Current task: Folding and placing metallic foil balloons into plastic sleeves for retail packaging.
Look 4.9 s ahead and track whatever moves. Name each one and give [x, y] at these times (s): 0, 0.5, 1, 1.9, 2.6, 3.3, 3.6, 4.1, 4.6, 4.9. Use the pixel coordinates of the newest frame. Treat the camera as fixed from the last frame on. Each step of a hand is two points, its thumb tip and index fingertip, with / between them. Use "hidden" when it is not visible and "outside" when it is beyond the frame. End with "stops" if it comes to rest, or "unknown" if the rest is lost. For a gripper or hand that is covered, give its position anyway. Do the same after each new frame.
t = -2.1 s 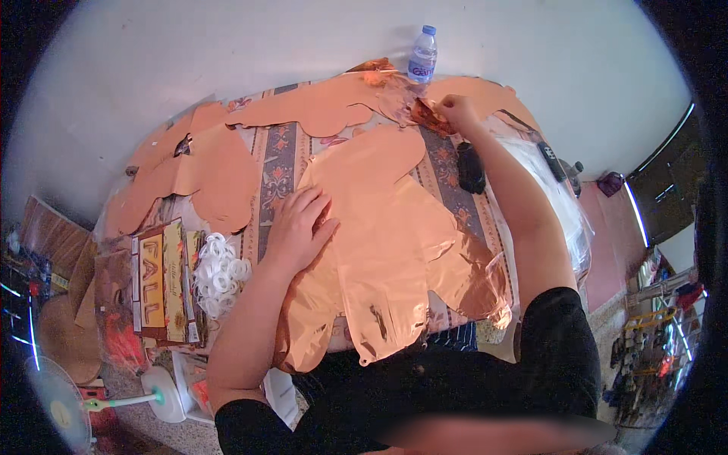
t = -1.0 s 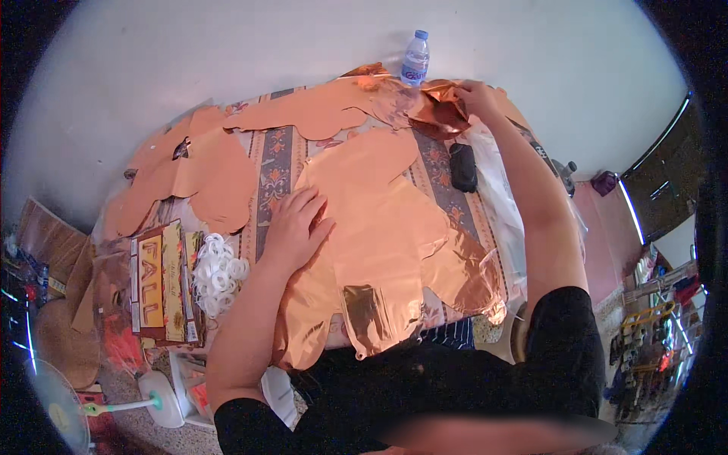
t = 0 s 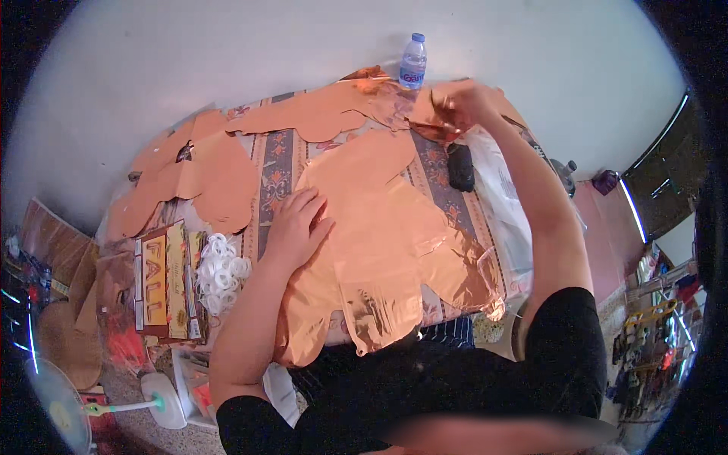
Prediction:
copper foil L-shaped balloon: [448, 111] [447, 113] [448, 113] [435, 118] [457, 89] [427, 119] [364, 217] [379, 235] [374, 226] [354, 234]
right hand: [449, 90]/[449, 90] [455, 92]/[453, 89] [449, 93]/[445, 96] [409, 107]/[415, 110] [459, 47]/[460, 43] [440, 108]/[424, 96] [409, 300]/[392, 286] [443, 303]/[422, 284] [372, 263]/[361, 225] [356, 272]/[338, 230]

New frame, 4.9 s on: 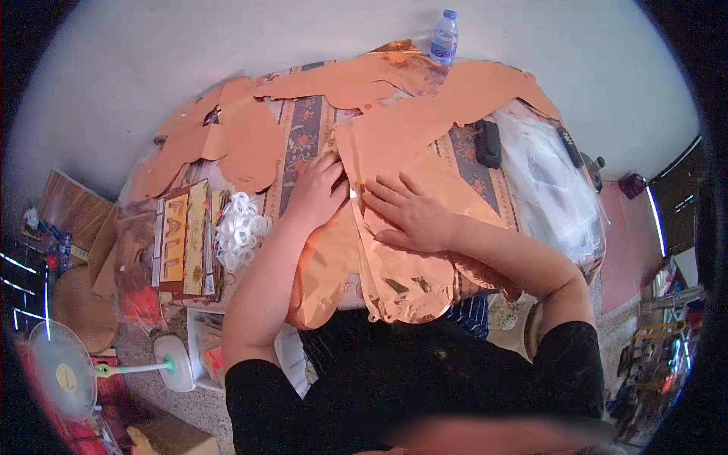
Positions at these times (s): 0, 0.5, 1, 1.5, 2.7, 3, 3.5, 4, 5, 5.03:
left hand: [348, 181]/[348, 161] [332, 204]/[329, 191] [354, 255]/[354, 239] [348, 253]/[345, 224] [365, 319]/[375, 305] [363, 317]/[372, 303] [362, 317]/[370, 305] [360, 323]/[368, 302] [330, 163]/[333, 154] [330, 163]/[333, 154]

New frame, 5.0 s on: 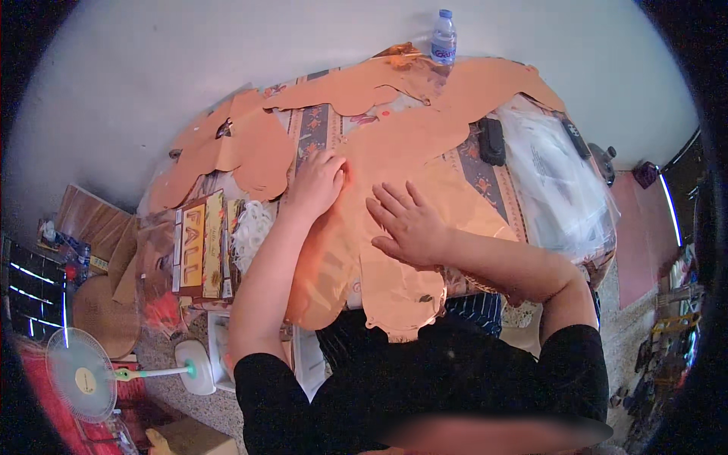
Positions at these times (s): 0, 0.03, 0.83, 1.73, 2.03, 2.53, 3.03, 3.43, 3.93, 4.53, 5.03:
large copper foil letter balloon: [330, 250] [330, 250] [330, 250] [458, 226] [459, 221] [424, 229] [407, 257] [408, 231] [395, 244] [348, 256] [348, 256]
copper foil L-shaped balloon: [389, 182] [389, 182] [389, 182] [389, 182] [389, 182] [389, 182] [389, 182] [430, 132] [422, 223] [413, 214] [416, 235]
left hand: [340, 170]/[342, 161] [339, 169]/[341, 161] [392, 165]/[395, 157] [401, 175]/[399, 156] [401, 175]/[406, 154] [399, 173]/[405, 152] [398, 172]/[402, 147] [400, 174]/[405, 149] [393, 178]/[402, 154] [396, 173]/[399, 154] [398, 171]/[399, 155]

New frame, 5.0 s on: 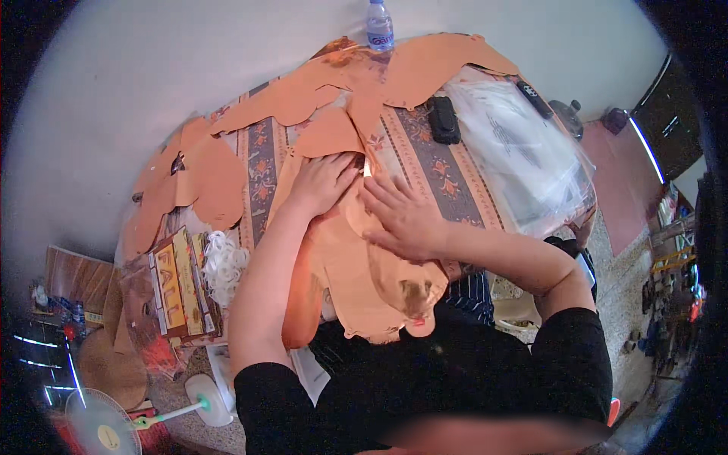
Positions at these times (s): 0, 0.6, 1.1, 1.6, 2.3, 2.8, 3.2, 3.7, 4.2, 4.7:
copper foil L-shaped balloon: [381, 233] [378, 235] [363, 240] [365, 238] [361, 237] stops
left hand: [353, 170]/[352, 153] [356, 170]/[356, 150] [346, 171]/[349, 158] [348, 170]/[349, 158] [349, 172]/[346, 160] [346, 170]/[344, 161] [341, 160]/[342, 150] [366, 144]/[369, 128] [344, 141]/[346, 128] [343, 140]/[346, 125]
right hand: [369, 236]/[365, 188] [396, 237]/[381, 191] [376, 233]/[359, 192] [361, 211]/[359, 161] [363, 223]/[360, 171] [367, 239]/[361, 183] stops

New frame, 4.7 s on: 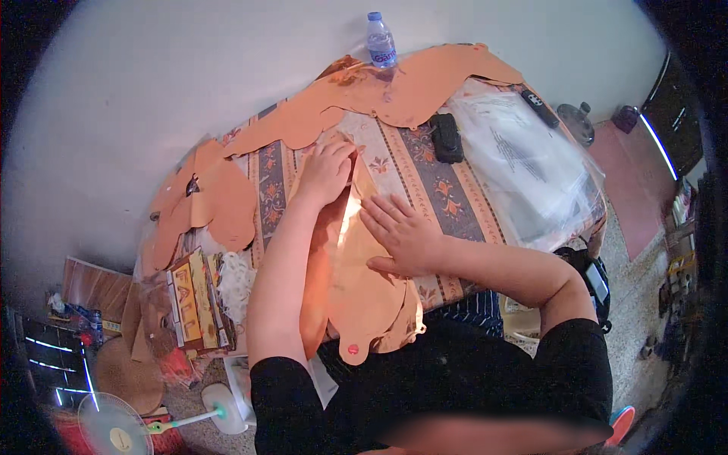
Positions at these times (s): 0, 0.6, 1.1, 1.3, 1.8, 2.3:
copper foil L-shaped balloon: [364, 253] [364, 253] [371, 248] [381, 228] [366, 242] [366, 249]
left hand: [350, 162]/[352, 147] [360, 171]/[352, 147] stops

